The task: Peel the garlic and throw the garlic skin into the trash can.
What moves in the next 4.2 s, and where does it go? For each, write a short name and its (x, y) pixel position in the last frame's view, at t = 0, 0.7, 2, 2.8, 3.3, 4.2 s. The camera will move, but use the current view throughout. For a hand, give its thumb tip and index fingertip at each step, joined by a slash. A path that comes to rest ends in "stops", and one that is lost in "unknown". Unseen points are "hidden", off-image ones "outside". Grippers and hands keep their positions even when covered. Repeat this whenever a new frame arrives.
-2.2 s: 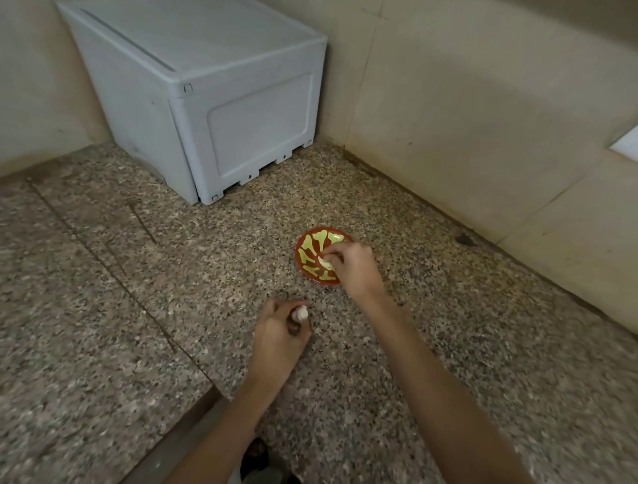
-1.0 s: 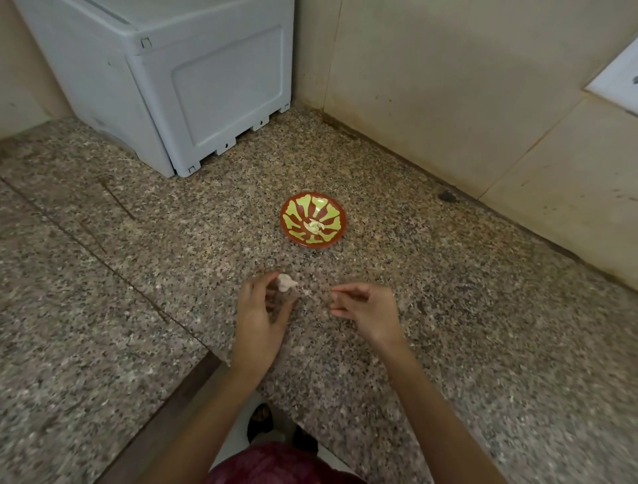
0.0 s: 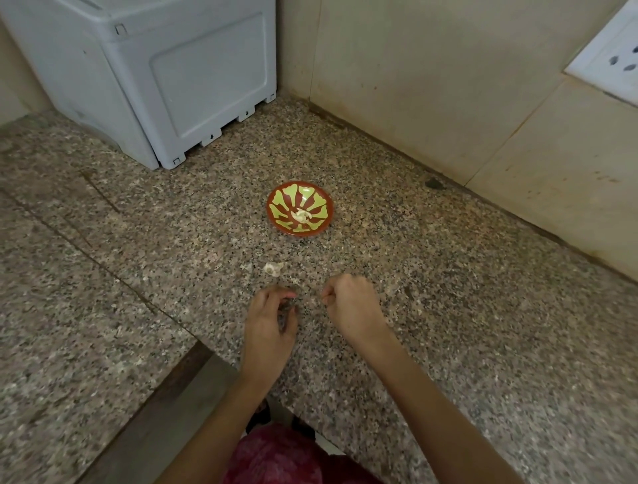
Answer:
small garlic clove: (322, 294) (330, 295) (319, 293) (323, 296) (331, 294) (347, 299)
left hand: (292, 311)/(293, 295) (320, 300)/(325, 288) (275, 287)/(279, 280) (319, 301)/(322, 290) (322, 295)/(326, 287) (336, 303)/(344, 291)
right hand: (335, 293)/(324, 295) (332, 299)/(329, 295) (323, 295)/(321, 293) (331, 300)/(328, 294) (337, 301)/(334, 292) (352, 303)/(352, 294)

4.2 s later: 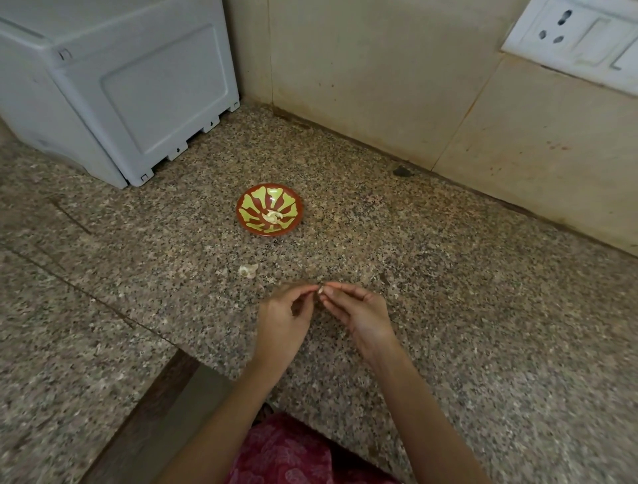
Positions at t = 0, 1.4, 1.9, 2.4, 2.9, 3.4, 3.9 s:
small garlic clove: (320, 290) (316, 290) (311, 286) stops
left hand: (309, 296)/(316, 283) (308, 295)/(307, 289) (303, 286)/(305, 284) (301, 284)/(303, 283) (299, 286)/(305, 283) (297, 287)/(301, 281) (302, 288)/(307, 283)
right hand: (325, 294)/(325, 286) (322, 290)/(325, 281) (318, 287)/(314, 281) (316, 287)/(312, 280) (315, 290)/(309, 285) (319, 286)/(314, 280) (317, 286)/(317, 276)

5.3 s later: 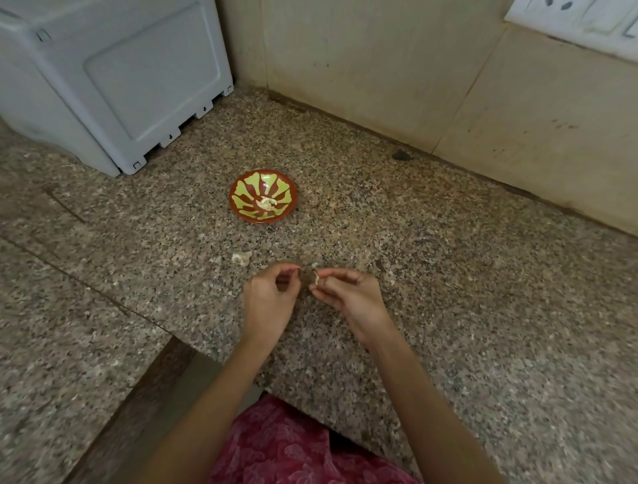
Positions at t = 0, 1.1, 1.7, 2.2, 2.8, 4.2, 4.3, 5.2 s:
small garlic clove: (316, 280) (317, 276) (318, 276) (319, 277) (312, 271) (318, 244) stops
bits of papery garlic skin: (298, 270) (309, 271) (304, 278) hidden hidden (302, 295) (305, 305) (286, 313)
left hand: (294, 273)/(296, 263) (303, 275)/(307, 270) (295, 278)/(301, 272) (310, 286)/(314, 269) (305, 276)/(306, 268) (263, 304)/(270, 292) (262, 305)/(270, 293) (225, 360)/(232, 350)
right hand: (316, 285)/(316, 276) (320, 282)/(334, 267) (323, 283)/(335, 268) (324, 280)/(334, 263) (316, 276)/(313, 264) (328, 341)/(300, 300) (335, 341)/(305, 308) (289, 323)/(283, 312)

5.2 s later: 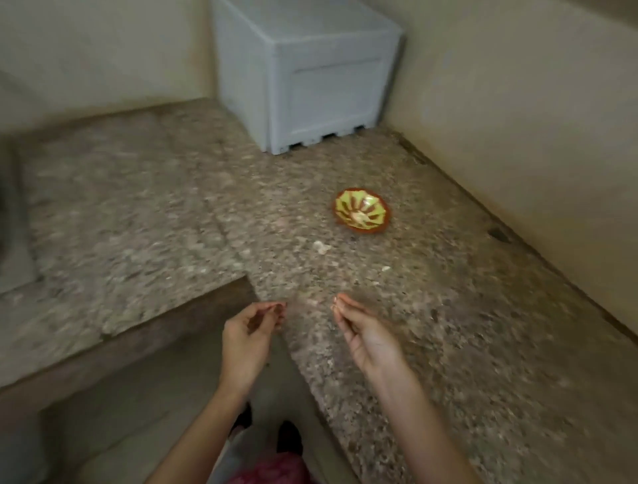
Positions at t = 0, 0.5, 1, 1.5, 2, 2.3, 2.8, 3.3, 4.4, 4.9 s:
small garlic clove: (386, 267) hidden hidden hidden hidden hidden hidden hidden (378, 226) hidden
bits of papery garlic skin: (336, 300) outside outside outside hidden hidden hidden hidden hidden hidden
left hand: (274, 309)/(283, 304) outside outside outside outside outside outside outside/(26, 442) (324, 253)/(324, 234) (312, 248)/(317, 233)
right hand: (334, 310)/(335, 298) outside outside outside outside outside outside (110, 409)/(93, 404) (381, 237)/(378, 232) (351, 230)/(347, 224)

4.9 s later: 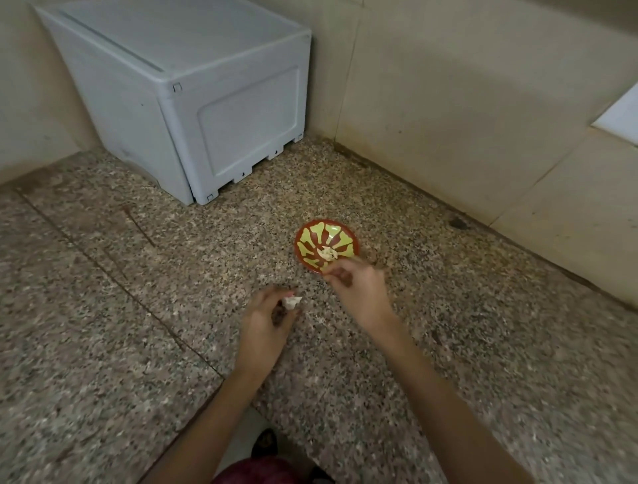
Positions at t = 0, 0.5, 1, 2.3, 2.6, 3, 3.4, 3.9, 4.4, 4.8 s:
small garlic clove: hidden hidden hidden (335, 326) (340, 328) (344, 325) (344, 325) (341, 325) (343, 325) (352, 321)
left hand: (293, 312)/(293, 292) (289, 336)/(292, 318) (296, 339)/(303, 326) (314, 340)/(322, 324) (328, 333)/(334, 324) (334, 337)/(340, 322) (335, 335)/(342, 323) (340, 332)/(341, 327) (338, 332)/(341, 328) (335, 328)/(338, 320)
right hand: (332, 279)/(325, 272) (318, 323)/(313, 323) (349, 329)/(333, 317) (339, 334)/(342, 322) (345, 335)/(348, 323) (350, 332)/(353, 324) (349, 329)/(354, 322) (347, 328)/(344, 324) (355, 326)/(350, 326) (363, 323)/(357, 320)

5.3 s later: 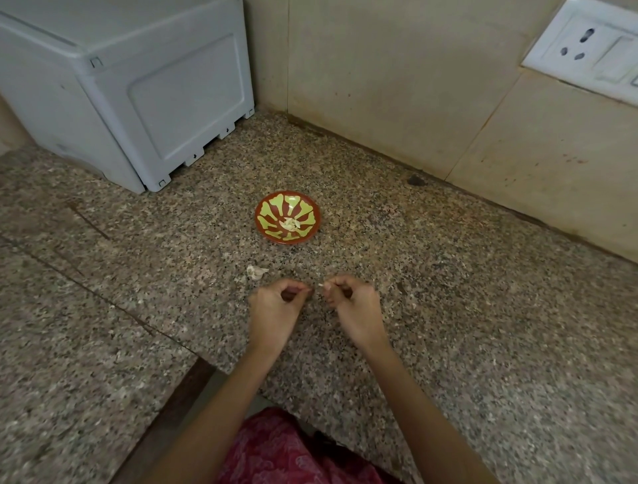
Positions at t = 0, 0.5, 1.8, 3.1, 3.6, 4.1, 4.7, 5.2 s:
bits of papery garlic skin: (310, 287) (311, 280) (305, 301) outside outside hidden hidden hidden
left hand: (306, 292)/(307, 283) (306, 283)/(310, 275) (302, 306)/(305, 300) outside outside outside outside outside
right hand: (329, 285)/(323, 286) (331, 285)/(325, 289) (325, 294)/(322, 293) outside outside outside outside (220, 441)/(193, 447)

